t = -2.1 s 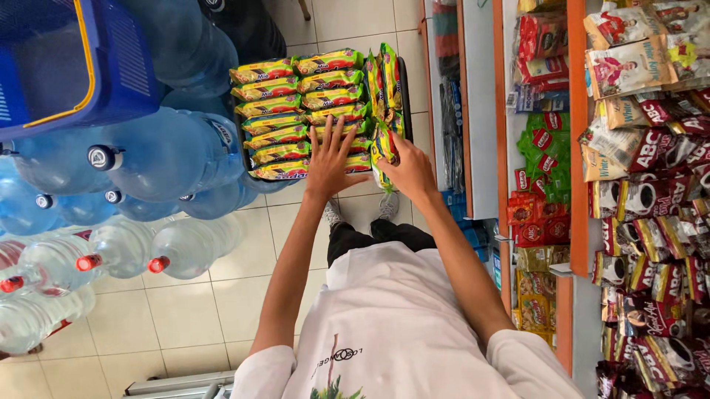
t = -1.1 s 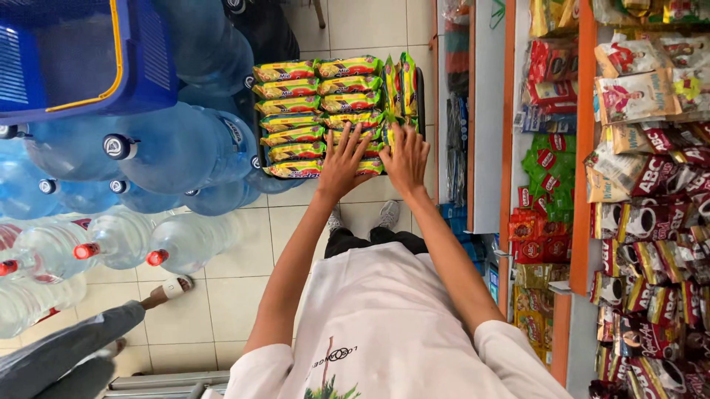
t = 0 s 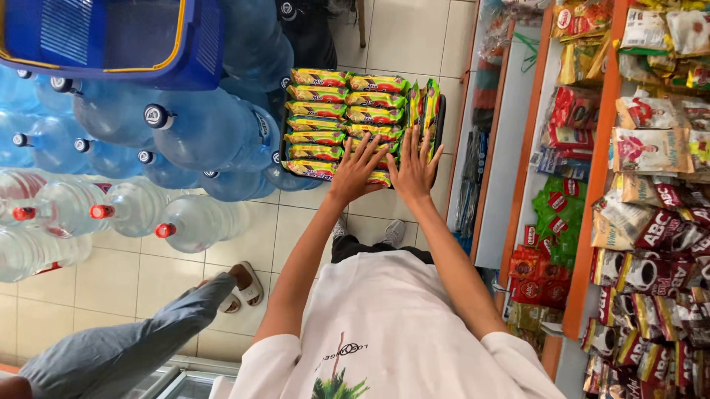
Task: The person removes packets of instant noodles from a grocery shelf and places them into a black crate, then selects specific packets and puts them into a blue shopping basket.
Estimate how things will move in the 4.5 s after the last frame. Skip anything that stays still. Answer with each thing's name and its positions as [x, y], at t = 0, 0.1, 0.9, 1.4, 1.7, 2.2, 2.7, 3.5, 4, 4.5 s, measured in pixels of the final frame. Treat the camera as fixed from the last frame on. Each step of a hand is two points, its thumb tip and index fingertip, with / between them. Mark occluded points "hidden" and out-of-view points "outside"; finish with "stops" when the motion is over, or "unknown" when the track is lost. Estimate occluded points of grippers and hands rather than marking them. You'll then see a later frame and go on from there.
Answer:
left hand: [381, 187]/[391, 147] [382, 188]/[390, 147] [394, 161]/[388, 121] [396, 162]/[391, 123] [399, 160]/[394, 121] [399, 174]/[391, 124] [403, 168]/[387, 122] unknown
right hand: [387, 153]/[406, 126] [386, 153]/[405, 126] [379, 155]/[400, 127] [385, 156]/[403, 127] [391, 153]/[408, 126] [394, 154]/[411, 131] [422, 186]/[445, 170] [453, 255]/[466, 244] outside outside

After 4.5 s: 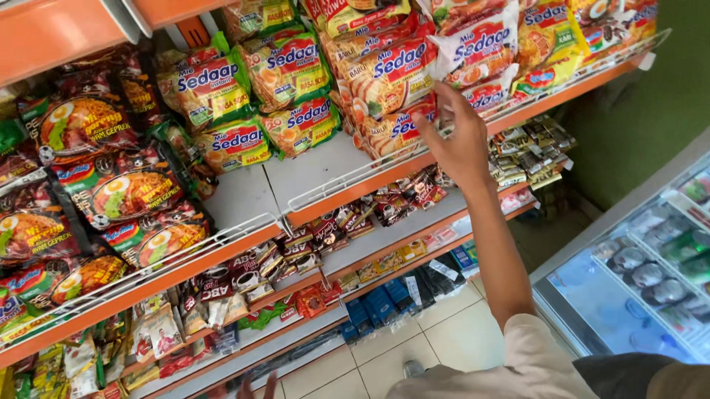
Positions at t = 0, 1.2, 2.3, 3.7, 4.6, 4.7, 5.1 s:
red-orange Mie Sedaap noodle packet: [393, 75] [384, 78] [350, 194] outside outside outside outside
left hand: [288, 362]/[260, 350] [364, 107]/[348, 100] [328, 222]/[309, 207] outside outside outside unknown
right hand: [413, 118]/[438, 86] [397, 95]/[417, 62] [397, 180]/[405, 160] outside outside outside outside

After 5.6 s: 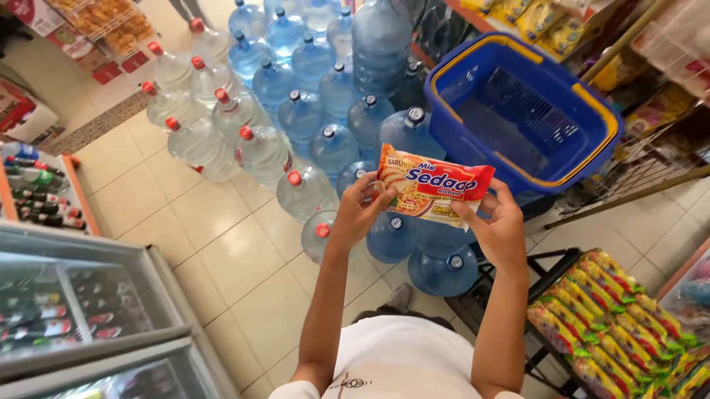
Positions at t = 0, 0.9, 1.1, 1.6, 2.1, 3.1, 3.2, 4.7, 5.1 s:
red-orange Mie Sedaap noodle packet: [434, 186] [487, 113] [494, 101] [504, 90] [497, 105] [492, 111] [492, 111] [501, 109] [501, 109]
left hand: [397, 194]/[392, 174] [456, 98]/[452, 80] [461, 80]/[460, 60] [487, 69]/[488, 55] [473, 101]/[476, 78] [474, 107]/[459, 101] [473, 108]/[458, 102] [481, 103]/[475, 98] [481, 95]/[485, 88]
right hand: [451, 209]/[474, 177] [492, 127]/[531, 101] [496, 105]/[536, 83] [507, 87]/[540, 49] [501, 99]/[518, 87] [499, 108]/[518, 101] [502, 111]/[523, 100] [525, 237]/[536, 240] [416, 335]/[421, 343]

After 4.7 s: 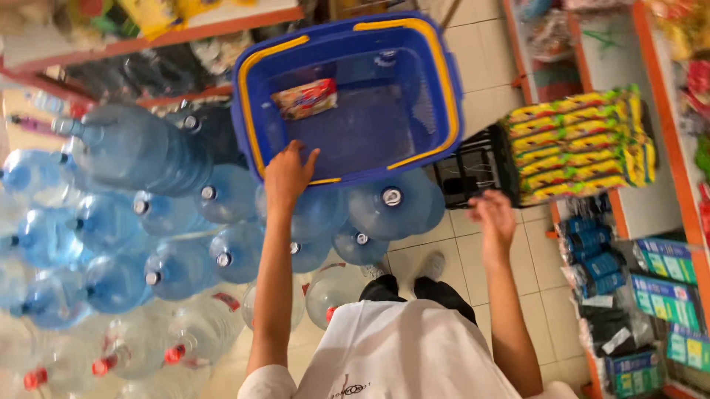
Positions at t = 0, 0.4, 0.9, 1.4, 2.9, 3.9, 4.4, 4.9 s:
left hand: [316, 153]/[302, 152] [315, 162]/[312, 155] [495, 264]/[493, 242] [558, 330]/[557, 303] [696, 315]/[693, 295] outside outside outside
right hand: [479, 204]/[485, 194] [479, 307]/[484, 302] [506, 380]/[504, 380] outside outside outside outside outside

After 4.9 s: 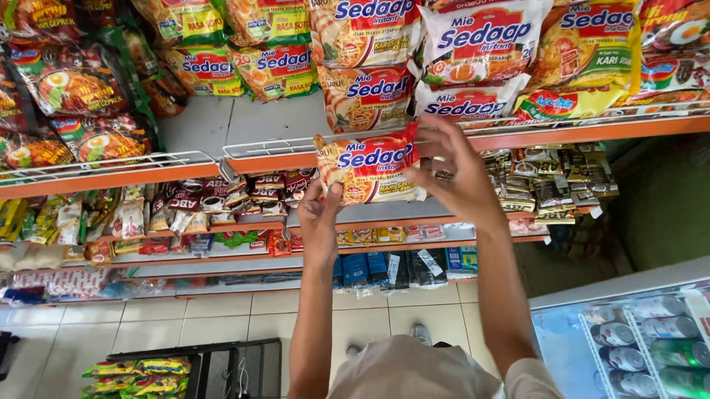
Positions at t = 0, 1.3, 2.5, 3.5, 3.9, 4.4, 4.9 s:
red-orange Mie Sedaap noodle packet: [369, 168] [363, 228] outside outside outside outside outside
left hand: [339, 186]/[339, 170] [343, 254]/[334, 242] outside outside outside outside outside
right hand: [406, 177]/[421, 118] [396, 232]/[388, 203] outside outside outside outside outside

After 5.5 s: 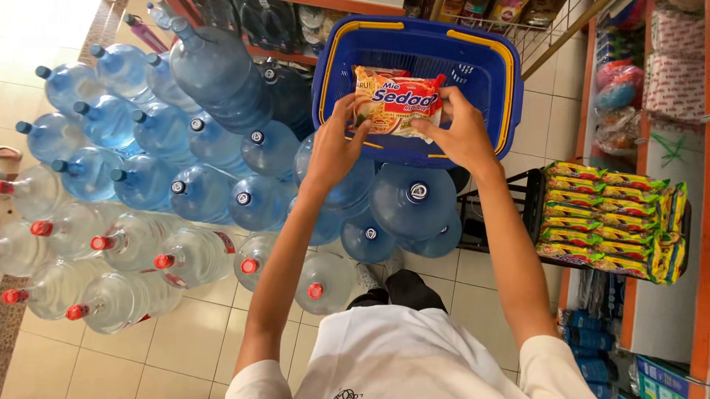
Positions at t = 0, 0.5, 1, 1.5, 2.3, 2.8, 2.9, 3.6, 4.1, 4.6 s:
red-orange Mie Sedaap noodle packet: [398, 104] [389, 94] [383, 102] [382, 95] stops
left hand: [372, 128]/[360, 99] [369, 105]/[358, 81] [368, 116]/[356, 100] [366, 107]/[352, 85] [370, 113]/[365, 98] [367, 113]/[363, 107] [368, 109]/[365, 104] [324, 127]/[326, 115] [291, 210]/[294, 202] [331, 223]/[335, 215]
right hand: [411, 127]/[430, 99] [402, 106]/[415, 87] [391, 108]/[400, 94] [389, 107]/[398, 94] [389, 111]/[387, 101] [392, 113]/[391, 104] [394, 114]/[392, 105] [424, 132]/[418, 114] [454, 189]/[449, 172] [470, 261]/[469, 246]

